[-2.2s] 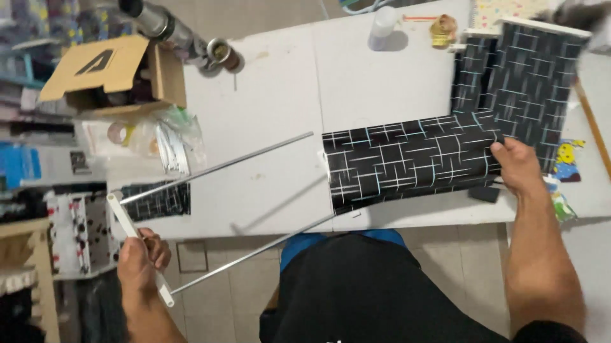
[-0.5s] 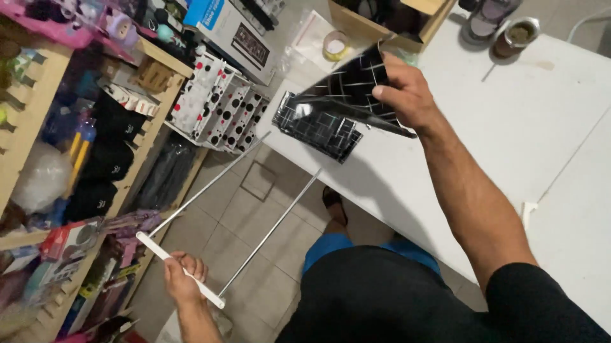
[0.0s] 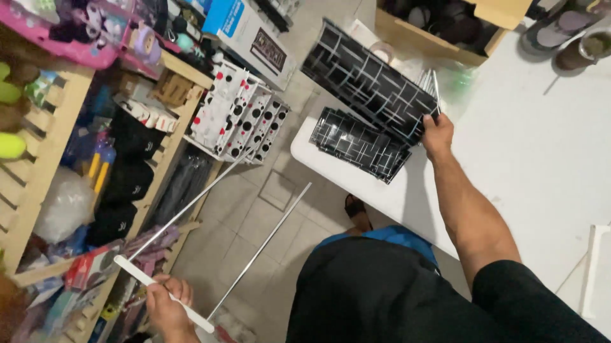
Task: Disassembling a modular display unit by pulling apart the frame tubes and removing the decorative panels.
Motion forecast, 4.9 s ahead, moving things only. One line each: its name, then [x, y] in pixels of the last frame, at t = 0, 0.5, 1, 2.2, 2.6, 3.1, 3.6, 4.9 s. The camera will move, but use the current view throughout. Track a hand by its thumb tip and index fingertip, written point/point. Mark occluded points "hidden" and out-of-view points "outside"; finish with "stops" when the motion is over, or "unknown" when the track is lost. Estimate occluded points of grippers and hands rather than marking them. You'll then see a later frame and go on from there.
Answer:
black patterned fabric sheet: [370, 84] [397, 92] [397, 95] [397, 95] [397, 95] [396, 85] [400, 108] [377, 135]
white plastic connector bar: [164, 293] [180, 250] [319, 196] [454, 198] [489, 161] [486, 151] stops
long metal tube: [189, 205] [234, 170] [413, 184] [555, 223] [575, 201] [568, 194] stops
long metal tube: [260, 252] [277, 241] [388, 247] [528, 296] [517, 236] [509, 224] stops
left hand: [153, 281]/[168, 281] [173, 236]/[188, 238] [330, 202]/[333, 201] [444, 193]/[440, 193] [365, 123]/[363, 121] [329, 82]/[328, 76] [322, 115]/[314, 109] [332, 134]/[324, 125]
right hand: [427, 115]/[425, 116] [450, 117]/[456, 111] [442, 191]/[439, 200] [566, 219]/[564, 243] [543, 172]/[556, 165] [437, 134]/[440, 137] [447, 161]/[452, 155] [415, 189]/[419, 181]

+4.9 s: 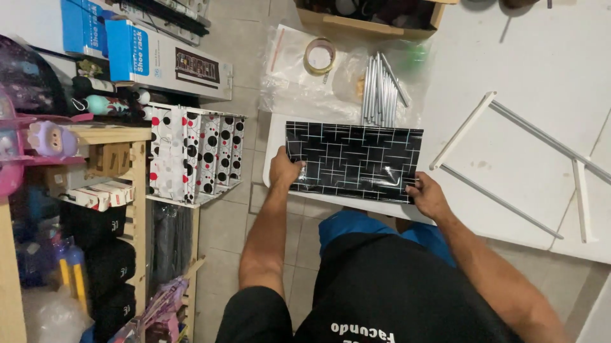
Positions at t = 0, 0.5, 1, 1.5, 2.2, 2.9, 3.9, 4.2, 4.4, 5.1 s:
black patterned fabric sheet: [353, 162] [343, 157] [338, 156] [339, 160] [346, 166] stops
white plastic connector bar: [463, 131] [463, 131] [463, 131] [463, 131] [510, 144] outside [568, 200] [329, 248] [324, 277] [290, 216]
long metal tube: [556, 143] [556, 143] [556, 143] [556, 143] [593, 158] outside [562, 261] [432, 245] [432, 290] [379, 232]
long metal tube: [502, 201] [502, 201] [502, 201] [502, 201] [564, 221] outside outside [590, 129] [469, 135] [395, 95]
left hand: [303, 163]/[291, 154] [330, 168]/[317, 147] [349, 185]/[340, 153] [383, 183]/[380, 150] [500, 170]/[501, 146] outside [601, 232]/[548, 181] [317, 216]/[318, 216] [287, 236]/[303, 242] [265, 151]/[275, 152]
right hand: [406, 188]/[408, 177] [401, 190]/[407, 171] [416, 207]/[418, 192] [477, 230]/[479, 218] [560, 226]/[553, 224] outside outside outside [502, 165]/[499, 161] [403, 239]/[410, 244]

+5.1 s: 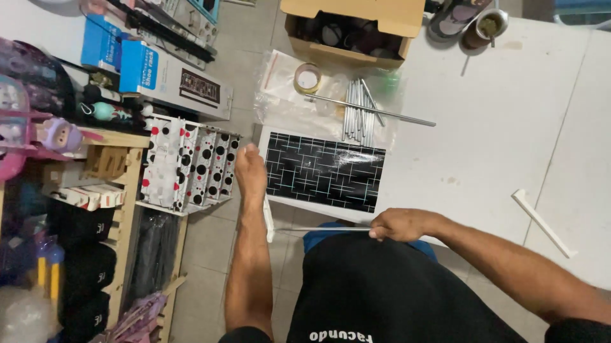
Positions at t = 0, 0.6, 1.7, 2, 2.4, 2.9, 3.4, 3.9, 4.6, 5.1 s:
white plastic connector bar: [265, 205] [301, 142] [294, 128] [268, 149] [226, 144] [273, 128] [284, 106] [293, 103] stops
white plastic connector bar: [543, 224] [543, 224] [543, 224] [543, 224] [543, 224] [543, 224] [543, 224] [549, 223] [406, 189] [299, 105]
long metal tube: [348, 229] [364, 207] [385, 176] [366, 198] [386, 163] [375, 101] [370, 117] stops
left hand: [247, 145]/[257, 150] [295, 170]/[296, 173] [292, 148]/[295, 167] [277, 165]/[280, 167] [237, 162]/[239, 176] [277, 154]/[274, 150] [290, 127]/[279, 121] [409, 237]/[409, 234] [410, 201]/[406, 200] [306, 129]/[291, 113]
right hand: [368, 232]/[377, 240] [383, 207]/[401, 230] [388, 182]/[408, 186] [379, 198]/[398, 219] [400, 172]/[417, 179] [405, 132]/[413, 114] [450, 273]/[451, 273] [542, 238]/[550, 230] [477, 219]/[470, 212] [482, 271]/[479, 270]

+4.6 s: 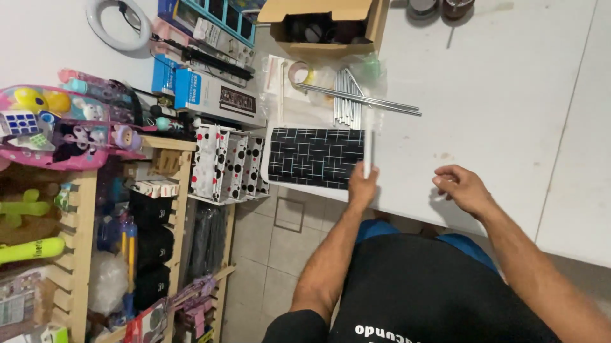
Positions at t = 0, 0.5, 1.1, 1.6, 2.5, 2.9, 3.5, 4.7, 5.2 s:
white plastic connector bar: [368, 155] [283, 94] [296, 100] stops
black patterned shelf panel with white ends: outside outside outside outside outside outside [530, 175] [558, 181] [558, 181]
left hand: [375, 168]/[374, 167] [291, 115]/[279, 102] [418, 210]/[425, 204] [513, 206]/[504, 200] [516, 224]/[510, 218] outside [576, 139]/[565, 135] [606, 212]/[597, 168] [522, 205]/[507, 193]
right hand: [436, 179]/[436, 175] [452, 235]/[455, 238] [538, 258]/[536, 257] outside outside outside outside unknown

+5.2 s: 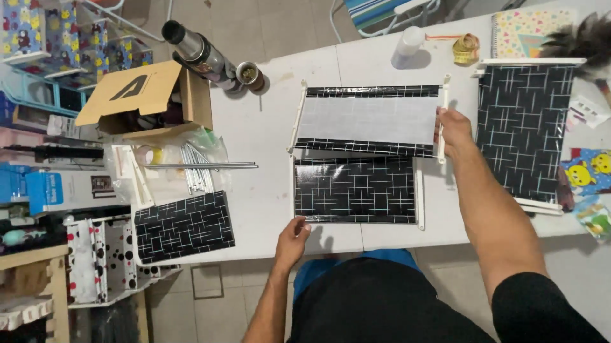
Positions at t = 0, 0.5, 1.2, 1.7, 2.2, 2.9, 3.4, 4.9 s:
black patterned shelf panel with white ends: [355, 191] [351, 188] [263, 266] [244, 275] [243, 282] [239, 304] [239, 306] [223, 308]
black patterned shelf panel with white ends: [368, 120] [359, 108] stops
left hand: [310, 225]/[305, 217] [324, 222]/[321, 215] [317, 306]/[310, 287] [295, 331]/[290, 310] outside/[279, 331] outside outside [259, 334]/[255, 337]
right hand: [442, 109]/[438, 111] [415, 156]/[424, 153] [309, 300]/[316, 298] [283, 330]/[298, 332] [291, 338]/[296, 307] outside outside outside/[251, 342]

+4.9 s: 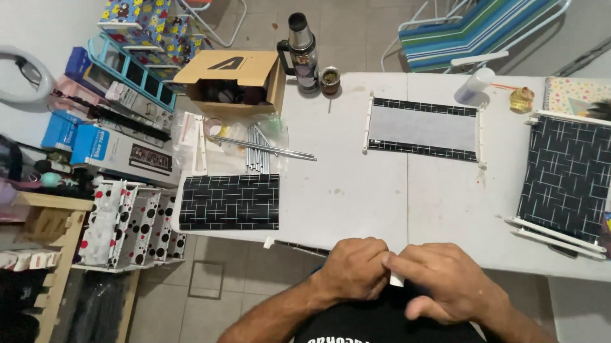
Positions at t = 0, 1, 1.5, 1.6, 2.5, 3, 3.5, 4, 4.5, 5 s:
black patterned shelf panel with white ends: [323, 253] [367, 266] [372, 233] [368, 229] [348, 229] [349, 231] [340, 209] [335, 220] [328, 225] [328, 224]
left hand: [388, 265]/[379, 271] [415, 309]/[397, 302] [438, 282]/[420, 278] [438, 281]/[418, 277] [432, 207]/[424, 205] [422, 191]/[418, 198] [413, 196]/[417, 202] [425, 209]/[422, 209] [447, 231]/[423, 229] [440, 236]/[415, 232]
right hand: [408, 305]/[391, 265] [424, 329]/[424, 318] [452, 295]/[454, 294] [456, 297]/[459, 292] [451, 236]/[426, 200] [436, 213]/[428, 189] [425, 218]/[437, 196] [432, 234]/[440, 214] [452, 256]/[451, 245] [444, 258]/[448, 246]

